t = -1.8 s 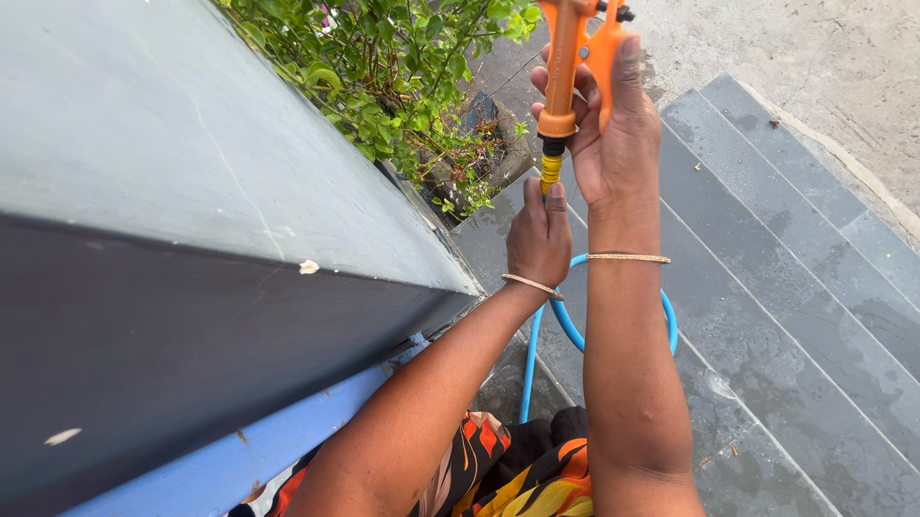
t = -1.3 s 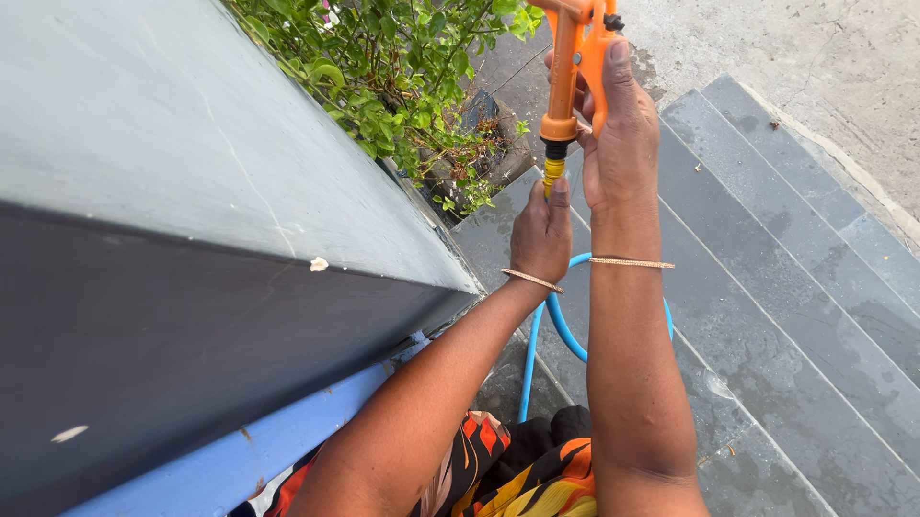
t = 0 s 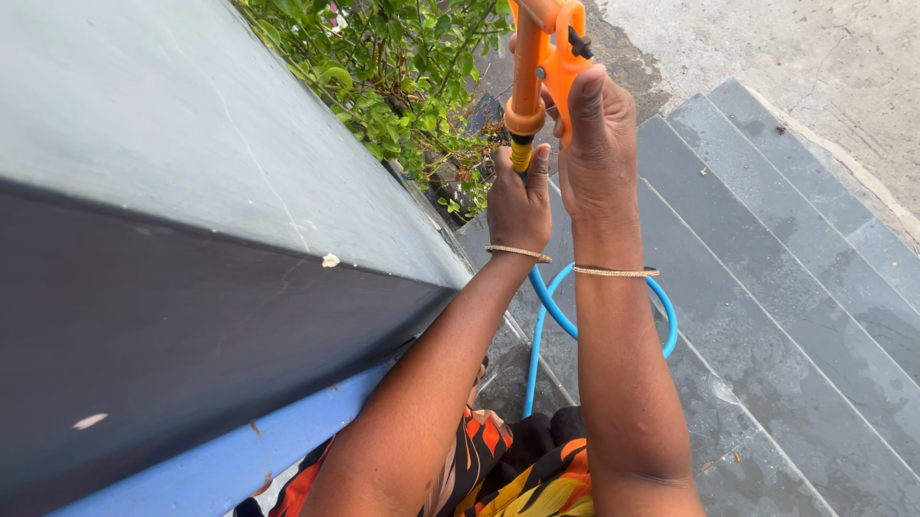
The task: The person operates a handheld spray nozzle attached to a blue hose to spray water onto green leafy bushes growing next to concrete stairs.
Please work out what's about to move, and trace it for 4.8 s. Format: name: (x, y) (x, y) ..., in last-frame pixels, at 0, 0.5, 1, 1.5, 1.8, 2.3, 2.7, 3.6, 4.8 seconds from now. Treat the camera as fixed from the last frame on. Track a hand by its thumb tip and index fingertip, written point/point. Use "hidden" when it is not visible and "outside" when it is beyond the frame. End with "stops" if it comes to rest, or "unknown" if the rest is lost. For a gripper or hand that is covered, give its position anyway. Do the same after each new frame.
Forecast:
orange spray nozzle: (535, 52) (532, 59) (508, 74) (508, 95) (519, 100) (562, 115) (553, 126) (570, 142) (575, 131)
blue garden hose: (549, 303) (546, 309) (548, 311) (552, 317) (560, 319) (578, 335) (596, 341) (605, 343) (595, 346)
left hand: (545, 148)/(525, 160) (550, 164)/(528, 174) (541, 174)/(518, 182) (546, 191)/(527, 196) (560, 198)/(538, 202) (592, 216)/(579, 226) (599, 221)/(603, 242) (607, 237)/(608, 275) (608, 232)/(604, 273)
right hand: (598, 86)/(537, 81) (591, 75)/(548, 116) (560, 73)/(531, 127) (549, 81)/(523, 137) (559, 80)/(539, 143) (604, 86)/(571, 134) (569, 99)/(577, 158) (567, 124)/(572, 140) (571, 122)/(577, 138)

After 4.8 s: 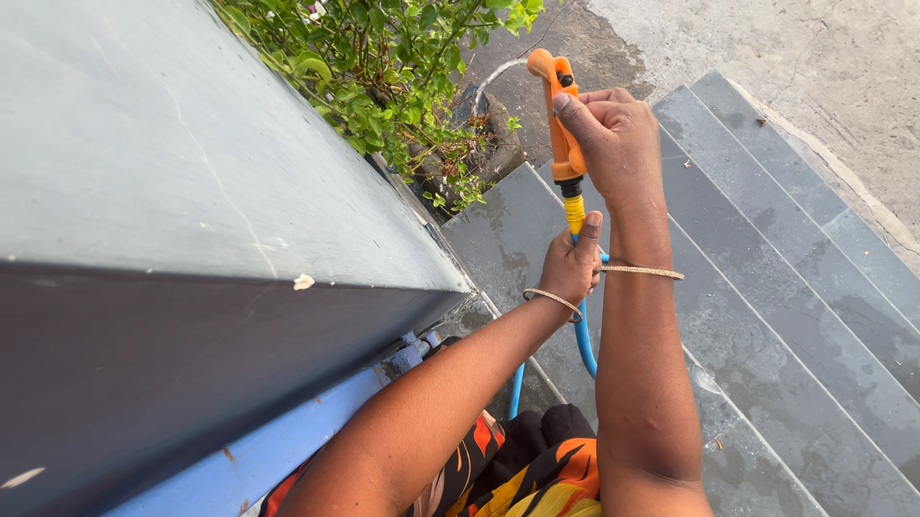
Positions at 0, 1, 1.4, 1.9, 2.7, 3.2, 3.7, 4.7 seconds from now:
orange spray nozzle: (559, 112) (559, 109) (561, 103) (546, 108) (508, 96) (518, 101) (561, 83) (531, 103)
blue garden hose: (581, 330) (581, 330) (578, 327) (588, 313) (571, 299) (561, 305) (559, 310) (564, 315)
left hand: (593, 216)/(588, 258) (595, 212)/(592, 245) (596, 206)/(594, 235) (594, 204)/(597, 218) (555, 175)/(552, 191) (548, 178)/(533, 188) (556, 178)/(547, 188) (574, 204)/(574, 235)
right hand: (555, 102)/(561, 120) (557, 98)/(561, 120) (559, 95)/(565, 117) (540, 107)/(551, 128) (519, 105)/(524, 134) (566, 99)/(533, 102) (634, 84)/(580, 68) (554, 90)/(544, 114)

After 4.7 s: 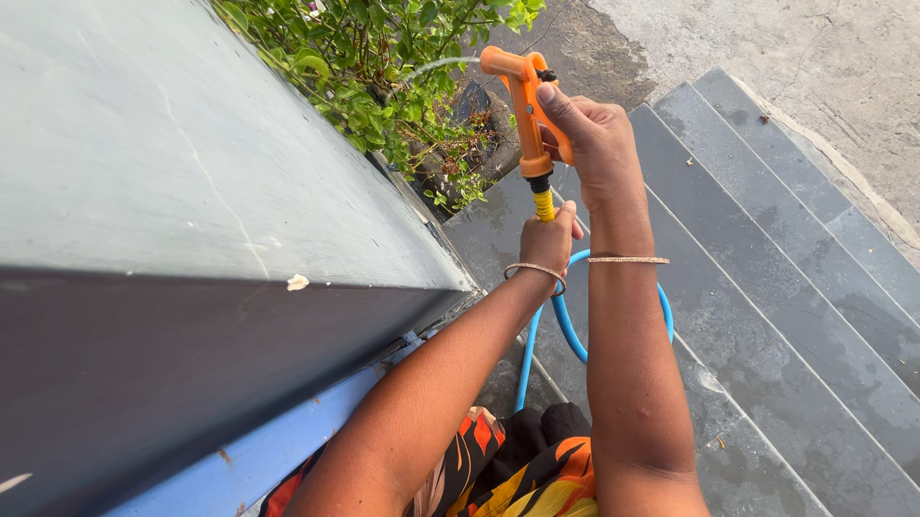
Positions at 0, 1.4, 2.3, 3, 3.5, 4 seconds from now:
orange spray nozzle: (526, 106) (534, 78) (548, 50) (488, 40) (476, 54) (488, 81)
blue garden hose: (562, 316) (559, 309) (558, 272) (649, 257) (645, 258) (641, 262)
left hand: (572, 206)/(572, 237) (548, 185)/(531, 177) (564, 177)/(535, 182) (561, 161)/(518, 141) (549, 170)/(517, 160) (549, 190)/(530, 185)
right hand: (548, 94)/(540, 117) (557, 90)/(543, 118) (597, 68)/(560, 85) (494, 61)/(522, 117) (484, 68)/(493, 105) (485, 85)/(502, 120)

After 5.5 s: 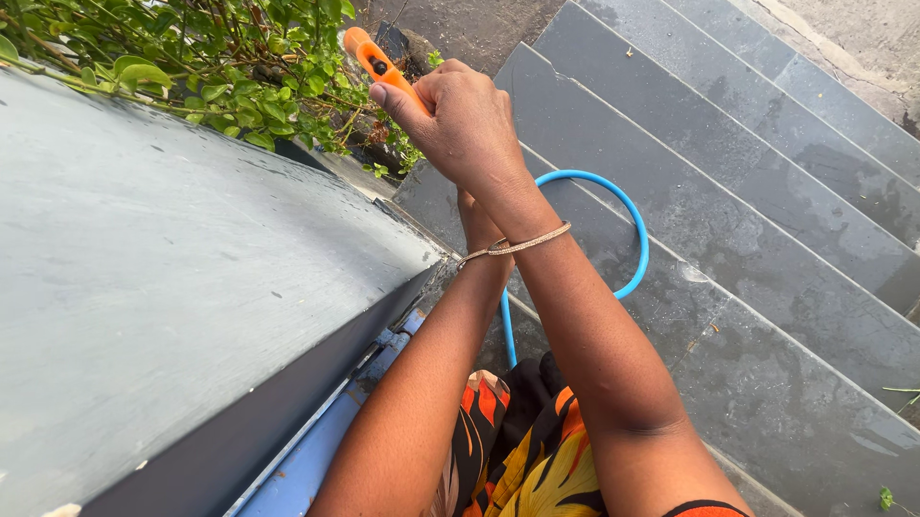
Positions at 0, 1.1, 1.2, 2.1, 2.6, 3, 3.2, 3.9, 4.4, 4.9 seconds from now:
orange spray nozzle: (385, 75) (390, 71) (391, 74) (402, 46) (387, 32) (404, 17) (410, 23) (433, 16) stops
blue garden hose: (607, 185) (605, 185) (606, 185) (534, 260) (522, 261) (508, 262) stops
left hand: (488, 163)/(477, 160) (495, 160)/(476, 158) (493, 161)/(475, 158) (480, 137)/(479, 144) (453, 121)/(436, 112) (433, 106)/(432, 126) (437, 104)/(433, 122) (451, 108)/(444, 120) (449, 114)/(441, 119) (444, 113)/(434, 118)
right hand: (373, 97)/(422, 128) (382, 94)/(425, 121) (384, 96)/(421, 126) (430, 61)/(430, 92) (420, 63)/(460, 102) (479, 57)/(424, 24) (485, 63)/(428, 29) (525, 80)/(436, 11) (528, 69)/(427, 8) (528, 44)/(428, 1)

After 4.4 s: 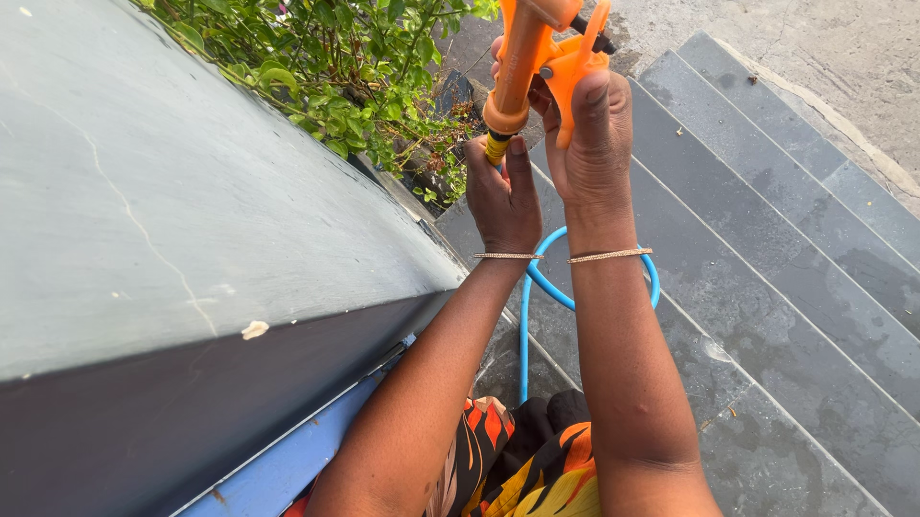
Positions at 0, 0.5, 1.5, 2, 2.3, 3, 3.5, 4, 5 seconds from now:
orange spray nozzle: (529, 50) (526, 49) (531, 49) (536, 43) (531, 42) (511, 39) (510, 50) (536, 55) (539, 18)
blue garden hose: (543, 283) (543, 281) (543, 288) (545, 284) (544, 286) (543, 284) (566, 293) (583, 303) (542, 273)
left hand: (517, 139)/(506, 145) (512, 138)/(499, 144) (517, 139)/(501, 143) (526, 142)/(509, 145) (523, 144)/(508, 148) (518, 144)/(507, 151) (538, 165)/(528, 168) (566, 176)/(554, 181) (516, 115)/(496, 111)
right hand: (602, 99)/(524, 46) (605, 80)/(525, 42) (621, 60)/(546, 20) (631, 46)/(543, 14) (628, 39)/(539, 18) (597, 18)/(520, 20) (590, 15)/(523, 27) (610, 23)/(553, 39) (639, 8)/outside

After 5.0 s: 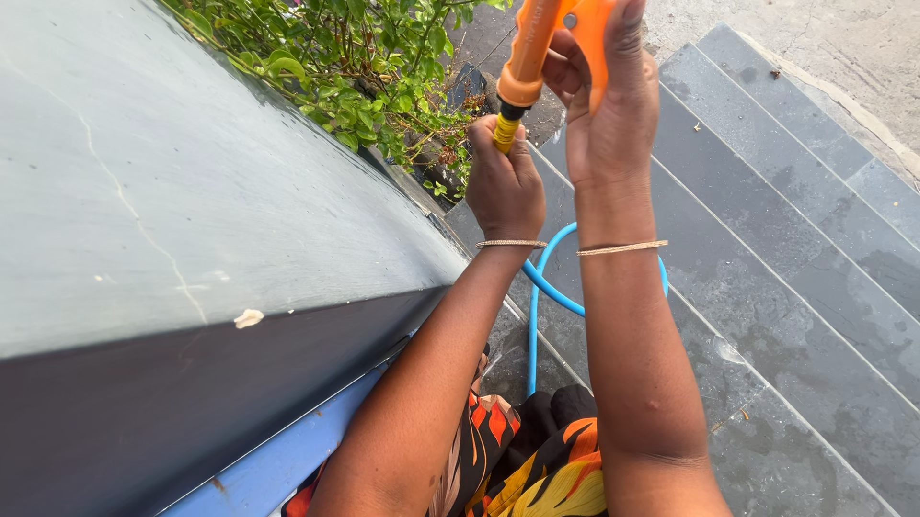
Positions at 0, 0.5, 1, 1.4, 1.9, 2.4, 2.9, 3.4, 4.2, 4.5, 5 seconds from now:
orange spray nozzle: (539, 34) (502, 36) (520, 43) (521, 57) (516, 72) (520, 78) (535, 139) (532, 206) (752, 323) outside outside
blue garden hose: (543, 284) (536, 283) (548, 292) (553, 298) (560, 303) (562, 309) (588, 358) (665, 317) (588, 417) (645, 463) outside
left hand: (519, 127)/(500, 122) (484, 124)/(463, 117) (530, 146)/(517, 141) (550, 148)/(540, 166) (559, 165)/(561, 182) (570, 184)/(568, 189) (589, 243)/(585, 251) (607, 286)/(607, 283) (664, 375)/(638, 386) (695, 484)/(712, 432) (519, 502)/(540, 451)
right hand: (637, 26)/(566, 11) (590, 46)/(523, 27) (584, 47)/(531, 54) (571, 45)/(532, 86) (543, 58)/(537, 118) (535, 67)/(539, 128) (546, 128)/(554, 182) (533, 213)/(549, 250) (708, 341)/(721, 304) outside outside

